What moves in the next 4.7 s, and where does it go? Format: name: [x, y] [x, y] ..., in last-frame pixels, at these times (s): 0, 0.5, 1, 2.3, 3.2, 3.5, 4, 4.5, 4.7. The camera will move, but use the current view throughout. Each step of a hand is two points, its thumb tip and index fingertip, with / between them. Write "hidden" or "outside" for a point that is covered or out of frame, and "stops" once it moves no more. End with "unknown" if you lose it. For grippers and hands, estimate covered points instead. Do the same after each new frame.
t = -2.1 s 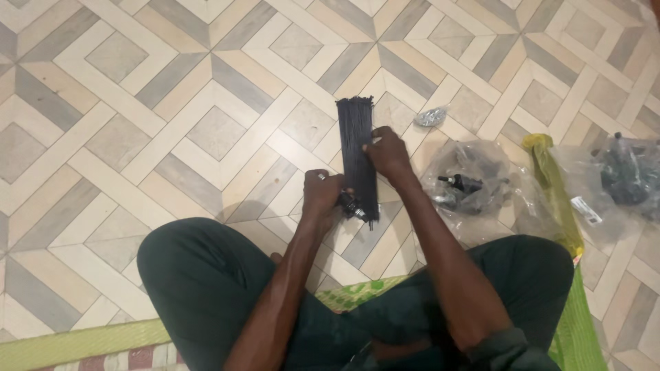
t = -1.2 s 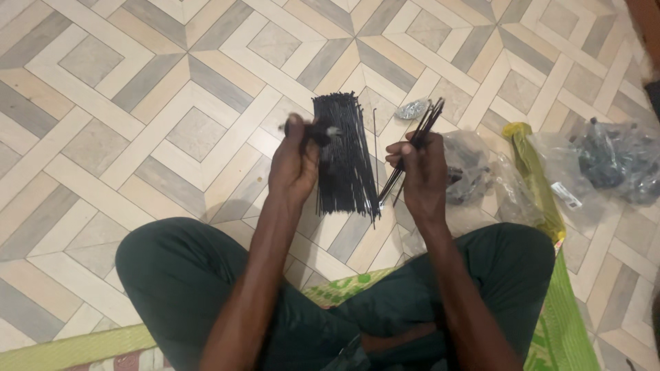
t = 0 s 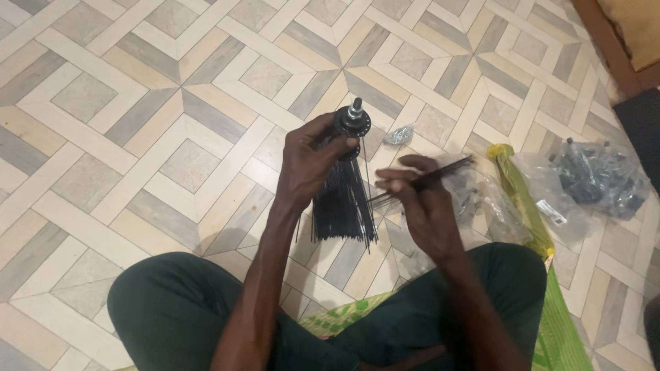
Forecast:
black bicycle wheel hub: [351, 127] [356, 125] [364, 131] [376, 145] [378, 162] [385, 163] [398, 176] [379, 157] [380, 158]
small bunch of black spokes: [425, 180] [527, 93] [533, 88] [553, 86] [560, 110] [576, 109] [559, 116] [558, 151] [566, 158]
left hand: [356, 141]/[356, 120] [354, 135]/[362, 121] [360, 140]/[370, 123] [367, 146]/[384, 138] [369, 162]/[387, 156] [376, 163]/[392, 156] [391, 179]/[409, 170] [374, 165]/[380, 142] [375, 167]/[379, 145]
right hand: [398, 181]/[394, 165] [514, 92]/[521, 58] [519, 68]/[520, 47] [522, 81]/[530, 45] [561, 97]/[575, 57] [584, 94]/[595, 57] [540, 120]/[543, 87] [526, 152]/[524, 128] [557, 151]/[560, 128]

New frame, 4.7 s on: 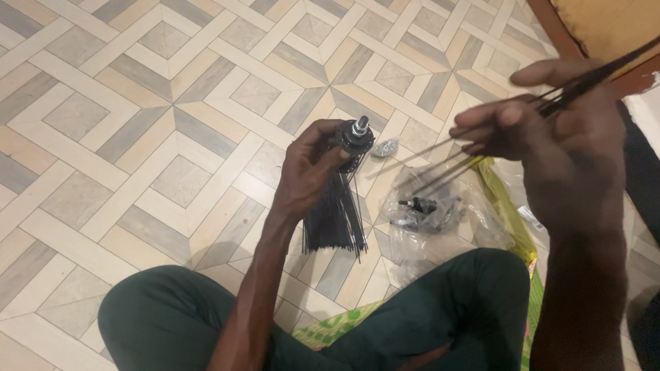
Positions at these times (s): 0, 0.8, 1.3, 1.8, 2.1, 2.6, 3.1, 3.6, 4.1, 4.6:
black bicycle wheel hub: [353, 141] [352, 149] [351, 153] [359, 159] [369, 169] [351, 137] [335, 141] [344, 136] [340, 136] [335, 135]
small bunch of black spokes: [531, 111] [518, 123] [496, 138] [446, 158] [534, 182] [528, 152] [486, 148] [492, 131] [481, 127] [455, 130]
left hand: [348, 151]/[351, 129] [348, 161]/[349, 141] [346, 164]/[347, 140] [352, 170]/[356, 146] [359, 176]/[367, 149] [344, 145]/[359, 116] [327, 148]/[342, 123] [335, 138]/[352, 121] [330, 140]/[347, 121] [324, 138]/[345, 121]
right hand: [522, 104]/[523, 81] [518, 96]/[525, 82] [463, 137]/[472, 119] [426, 180]/[424, 162] [509, 186]/[514, 157] [552, 129]/[560, 100] [445, 150]/[444, 117] [475, 131]/[480, 95] [477, 109]/[493, 86] [433, 136]/[427, 115]

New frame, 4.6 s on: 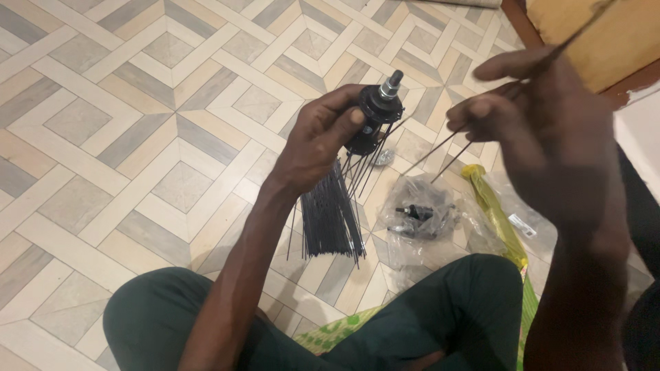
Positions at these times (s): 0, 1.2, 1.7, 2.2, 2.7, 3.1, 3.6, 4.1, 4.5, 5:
black bicycle wheel hub: [374, 113] [421, 143] [419, 142] [412, 141] [403, 133] [392, 148] [381, 184] [394, 249] [409, 233] [451, 285]
small bunch of black spokes: [516, 90] [487, 169] [479, 178] [437, 194] [378, 226] hidden hidden hidden hidden hidden
left hand: [365, 115]/[383, 100] [414, 140]/[422, 131] [411, 139]/[422, 134] [404, 137]/[414, 128] [396, 130]/[406, 123] [386, 139]/[393, 132] [392, 180]/[367, 169] [411, 240]/[393, 227] [426, 226]/[424, 229] [466, 271]/[457, 278]
right hand: [492, 98]/[487, 77] [474, 169]/[472, 153] [470, 177]/[463, 162] [432, 189]/[428, 181] [372, 192]/[377, 189] [412, 193]/[367, 190] [383, 262]/[366, 247] [458, 279]/[439, 273] [472, 319]/[455, 292] [499, 295]/[450, 306]

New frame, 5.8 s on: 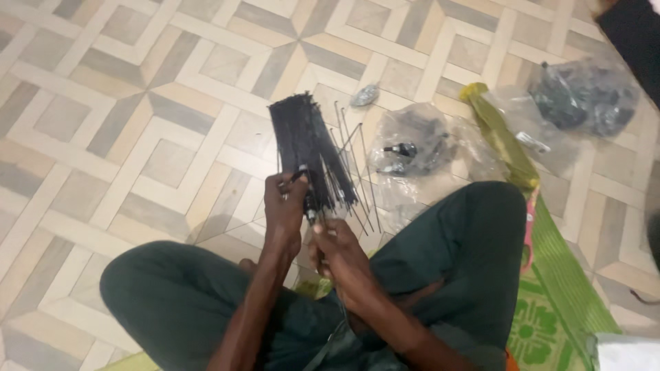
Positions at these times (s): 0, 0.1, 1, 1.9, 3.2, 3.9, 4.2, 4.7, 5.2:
black bicycle wheel hub: [307, 194] [305, 194] [297, 227] [277, 173] hidden hidden hidden hidden hidden
open clear plastic bag of hubs: [410, 145] [410, 145] [410, 145] [410, 145] [401, 108] [480, 32] outside outside outside
clear plastic bag of dark parts: [560, 99] [560, 99] [560, 99] [560, 99] [560, 99] [560, 99] [563, 28] [562, 25] [554, 22]
clear plastic bag of dark parts: [603, 96] [603, 96] [603, 96] [603, 96] [603, 96] [603, 96] [598, 13] [594, 8] [578, 5]
left hand: [302, 180]/[294, 176] [305, 188]/[294, 185] [296, 210]/[292, 206] [276, 166]/[268, 164] [362, 146]/[354, 144] [466, 53]/[443, 52] outside [501, 34]/[480, 18] [528, 15]/outside
right hand: [319, 227]/[314, 230] [321, 204]/[321, 208] [314, 156]/[311, 161] [292, 217]/[283, 222] [395, 132]/[398, 113] [534, 57]/[547, 42] [545, 40]/[582, 21] [546, 42]/[573, 29] [539, 40]/[571, 17]

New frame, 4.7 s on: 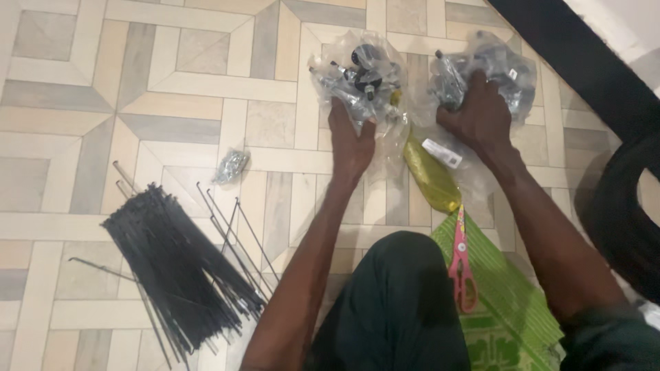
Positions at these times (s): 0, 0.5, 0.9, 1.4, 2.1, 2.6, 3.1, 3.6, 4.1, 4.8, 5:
open clear plastic bag of hubs: [358, 77] [380, 12] [408, 3] stops
clear plastic bag of dark parts: [457, 82] [450, 65] [455, 63] [458, 109] [481, 128] [329, 177] [292, 182] [293, 180] [298, 195] [291, 203] [284, 206]
clear plastic bag of dark parts: [502, 75] [479, 47] [481, 41] [482, 58] stops
empty clear bag with white label: [445, 155] [445, 155] [445, 155] [449, 155] [453, 133] stops
left hand: [374, 116]/[335, 93] [406, 55]/[358, 19] [416, 107]/[393, 64] [424, 101]/[412, 71] [343, 148]/[342, 142] [310, 185]/[314, 179] [279, 197]/[264, 200] [274, 197]/[256, 203] [269, 205]/[262, 198] [266, 213]/[265, 218] [260, 206]/[262, 211]
right hand: [442, 113]/[474, 83] [432, 81]/[462, 38] [439, 72]/[465, 38] [451, 115]/[470, 104] [498, 116]/[498, 118] [355, 149]/[359, 149] [299, 180]/[291, 172] [299, 176]/[297, 175] [286, 194]/[280, 193] [284, 190]/[280, 174] [283, 214]/[279, 205]

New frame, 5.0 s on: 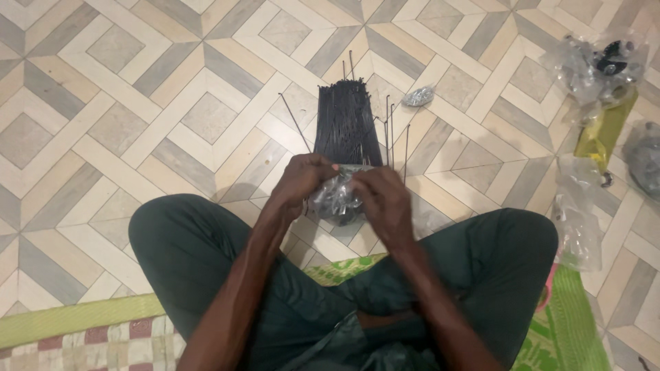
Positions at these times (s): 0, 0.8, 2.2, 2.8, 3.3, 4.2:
clear plastic bag of dark parts: [339, 195] [359, 177] [355, 176] [351, 181] [346, 184] [350, 187]
left hand: [336, 169]/[334, 175] [354, 184]/[352, 182] [365, 199]/[364, 193] [360, 201]/[358, 198] [361, 202]/[360, 204] [343, 202]/[340, 212]
right hand: [356, 185]/[356, 176] [363, 182]/[364, 177] [388, 179]/[381, 167] [383, 158]/[379, 153] [368, 177]/[364, 166] [375, 148]/[375, 146]

